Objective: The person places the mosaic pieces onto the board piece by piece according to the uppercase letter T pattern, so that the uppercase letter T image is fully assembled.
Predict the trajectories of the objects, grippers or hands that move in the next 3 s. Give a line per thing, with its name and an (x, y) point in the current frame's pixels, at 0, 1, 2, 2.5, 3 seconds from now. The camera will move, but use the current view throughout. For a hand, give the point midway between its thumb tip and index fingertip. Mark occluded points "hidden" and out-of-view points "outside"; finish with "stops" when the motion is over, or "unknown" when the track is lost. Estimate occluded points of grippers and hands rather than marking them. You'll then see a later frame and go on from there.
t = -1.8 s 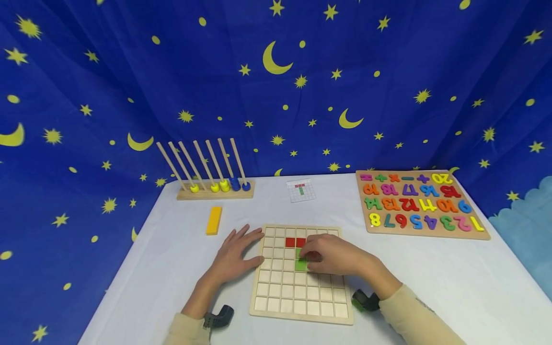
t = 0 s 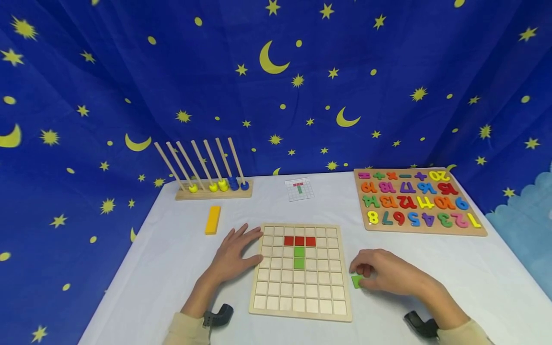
green square mosaic tile: (358, 281) (355, 269) (330, 264) (312, 269) (304, 271)
right hand: (353, 282) (347, 272) (323, 269) (306, 273) (298, 275)

